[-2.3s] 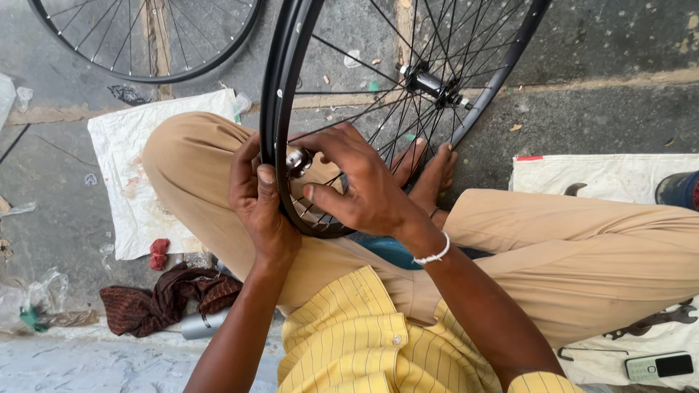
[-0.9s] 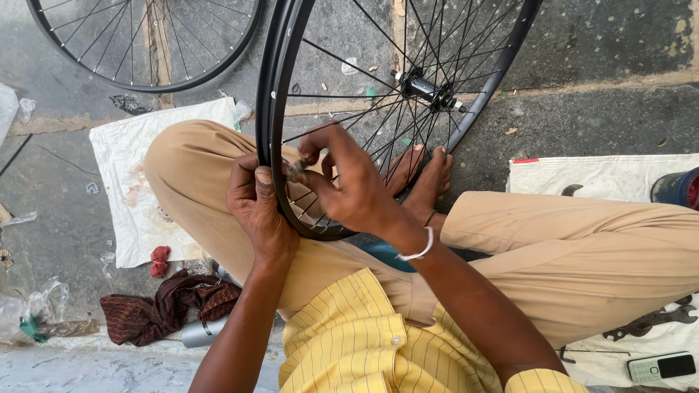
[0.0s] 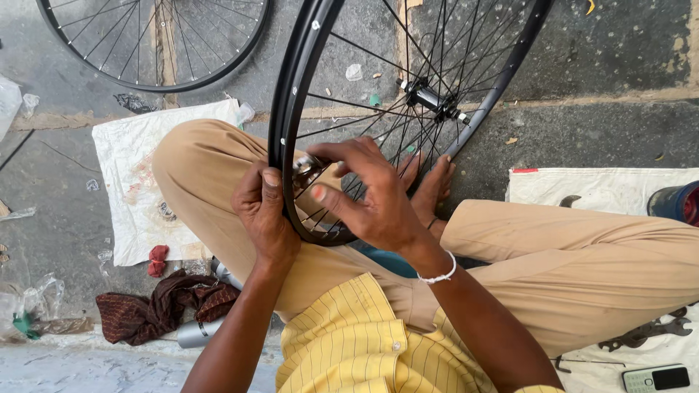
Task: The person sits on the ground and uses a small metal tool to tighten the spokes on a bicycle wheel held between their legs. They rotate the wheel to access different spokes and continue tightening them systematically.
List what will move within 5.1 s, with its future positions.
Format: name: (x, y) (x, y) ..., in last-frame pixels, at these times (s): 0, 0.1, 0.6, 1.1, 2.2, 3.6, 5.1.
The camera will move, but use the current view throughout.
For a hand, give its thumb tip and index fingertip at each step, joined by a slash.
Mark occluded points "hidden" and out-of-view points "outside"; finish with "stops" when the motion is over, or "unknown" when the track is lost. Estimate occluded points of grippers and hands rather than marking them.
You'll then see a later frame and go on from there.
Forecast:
small round metal spoke wrench: (306, 168) (303, 166) (308, 176) (305, 169) (298, 172) (304, 170) (319, 149)
left hand: (268, 172)/(288, 170) (266, 171)/(281, 175) (274, 180)/(293, 168) (273, 175)/(282, 164) (267, 167)/(276, 169) (268, 171)/(277, 164) (224, 130)/(276, 133)
right hand: (317, 189)/(316, 153) (311, 198)/(303, 158) (312, 169)/(318, 154) (313, 173)/(304, 131) (309, 197)/(307, 174) (319, 174)/(306, 130) (316, 168)/(318, 151)

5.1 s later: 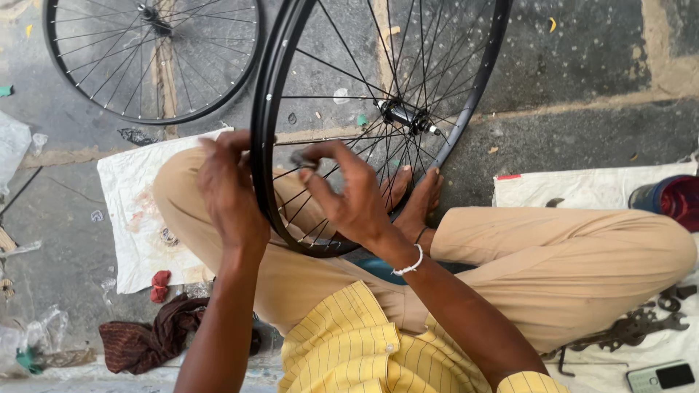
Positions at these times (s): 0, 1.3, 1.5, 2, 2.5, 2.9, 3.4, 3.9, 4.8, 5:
small round metal spoke wrench: (305, 163) (294, 200) (290, 201) (289, 200) (294, 204) (297, 207) (299, 164) (286, 173) stops
left hand: (215, 148)/(263, 150) (260, 198)/(270, 196) (262, 202)/(275, 192) (259, 204)/(273, 195) (264, 201)/(274, 196) (262, 197)/(273, 194) (252, 173)/(263, 179) stops
right hand: (302, 181)/(304, 165) (308, 216)/(300, 169) (306, 205)/(289, 162) (302, 228)/(286, 193) (304, 211)/(303, 189) (301, 223)/(304, 202) (304, 184)/(291, 151) (301, 174)/(287, 128) (293, 197)/(285, 182) (300, 170)/(289, 129)

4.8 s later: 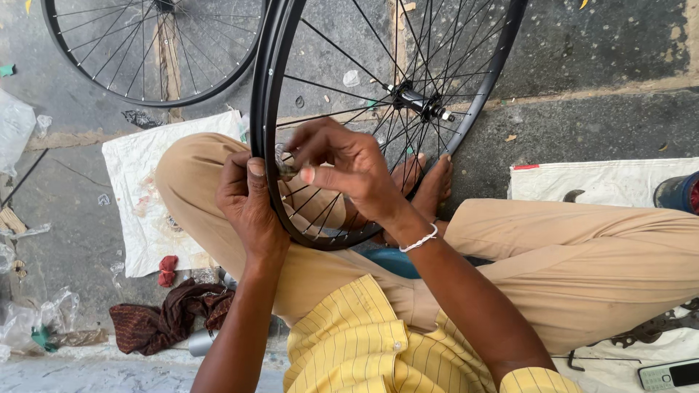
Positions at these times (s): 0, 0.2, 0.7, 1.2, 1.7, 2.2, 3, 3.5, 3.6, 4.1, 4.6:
black spoked bicycle wheel: (413, 100) (413, 103) (412, 102) (391, 108) (392, 109) (411, 106) (404, 97) stops
small round metal spoke wrench: (288, 165) (289, 162) (286, 157) (291, 150) (310, 150) (298, 175) (289, 171) (291, 171) (287, 170) (284, 170) (310, 145)
left hand: (252, 165)/(264, 164) (256, 165)/(264, 164) (259, 166)/(266, 158) (238, 118)/(275, 148) (246, 130)/(272, 151) (265, 173)/(286, 186) (256, 166)/(268, 171) (258, 169)/(270, 166) (256, 169)/(270, 167) (252, 162)/(267, 163) (255, 163)/(280, 172)
right hand: (295, 186)/(287, 170) (304, 158)/(293, 116) (291, 196)/(277, 152) (302, 157)/(295, 140) (306, 164)/(319, 142) (306, 190)/(295, 162) (294, 190)/(294, 171) (304, 182)/(293, 145) (295, 196)/(283, 165) (285, 190)/(292, 171) (308, 166)/(317, 136)

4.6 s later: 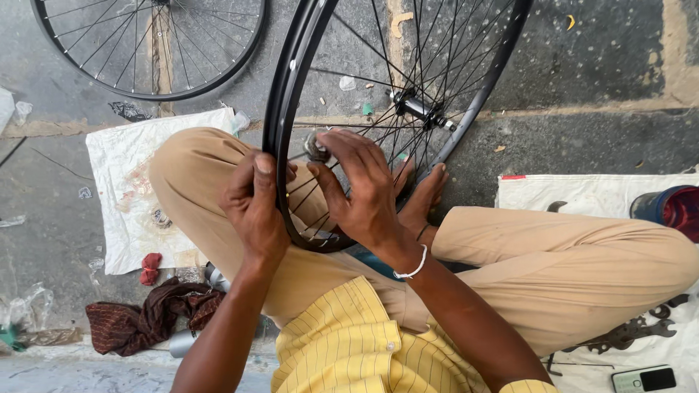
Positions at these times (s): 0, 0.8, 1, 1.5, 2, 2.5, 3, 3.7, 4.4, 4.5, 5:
black spoked bicycle wheel: (413, 107) (423, 104) (420, 107) (420, 106) (419, 112) (421, 108) (405, 109) (408, 109) (409, 109) (409, 109) (398, 116)
small round metal spoke wrench: (317, 146) (300, 173) (294, 175) (291, 170) (293, 176) (293, 168) (337, 146) (298, 175) (295, 172) (296, 174) (306, 169)
left hand: (262, 162)/(284, 173) (263, 175)/(272, 168) (260, 174)/(270, 169) (260, 173)/(271, 171) (262, 177)/(267, 168) (265, 176)/(271, 168) (263, 148)/(278, 176) (267, 173)/(280, 173) (264, 172)/(278, 172) (264, 168)/(274, 170) (224, 145)/(254, 154)
right hand: (314, 168)/(325, 138) (312, 188)/(309, 170) (305, 186)/(306, 168) (301, 196)/(293, 156) (307, 179)/(296, 135) (297, 205)/(292, 160) (330, 167)/(345, 141) (302, 205)/(295, 160) (298, 204)/(291, 160) (303, 194)/(303, 176) (304, 182)/(307, 167)

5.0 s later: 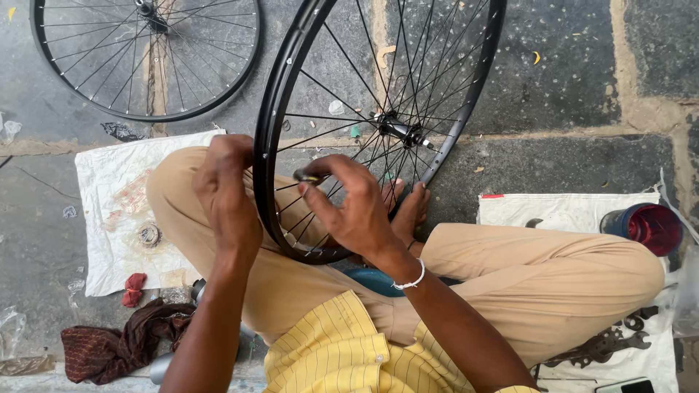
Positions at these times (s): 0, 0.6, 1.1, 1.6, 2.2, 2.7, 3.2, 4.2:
black spoked bicycle wheel: (398, 129) (412, 128) stops
small round metal spoke wrench: (308, 177) (291, 179) (286, 178) (289, 179) (290, 176) (289, 174) (292, 177) (286, 175)
left hand: (232, 151)/(259, 161) (257, 179)/(268, 179) (256, 178)/(265, 175) (261, 179)/(265, 176) (260, 179)/(268, 173) (259, 175)/(265, 172) (262, 179)/(268, 175) (257, 176)/(264, 175)
right hand: (306, 189)/(309, 175) (302, 199)/(290, 170) (293, 205)/(280, 167) (297, 197)/(296, 175) (295, 205)/(285, 164) (297, 193)/(295, 172) (312, 178)/(300, 138) (305, 188)/(303, 175)

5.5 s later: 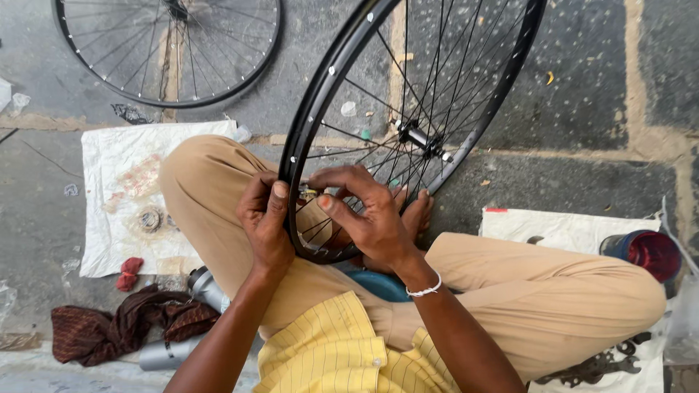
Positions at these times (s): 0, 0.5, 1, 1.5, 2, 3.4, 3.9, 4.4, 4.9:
black spoked bicycle wheel: (418, 139) (429, 138) (431, 140) (426, 138) (428, 141) (433, 139) (432, 143) (429, 141) (408, 143)
small round metal spoke wrench: (307, 192) (319, 194) (316, 194) (314, 198) (321, 186) (323, 197) (323, 194) (319, 192) (348, 179)
left hand: (280, 186)/(289, 188) (287, 190)/(289, 190) (285, 191)/(290, 182) (287, 191)/(294, 188) (295, 188)/(307, 181) (298, 194)/(313, 185) (295, 190)/(305, 185) (296, 193)/(315, 183) (292, 145)/(297, 176)
right hand: (319, 201)/(314, 184) (323, 206)/(322, 196) (319, 205)/(311, 171) (323, 201)/(324, 187) (322, 206)/(327, 190) (324, 195)/(333, 186) (329, 200)/(335, 190) (317, 198)/(331, 185) (334, 187)/(351, 171)

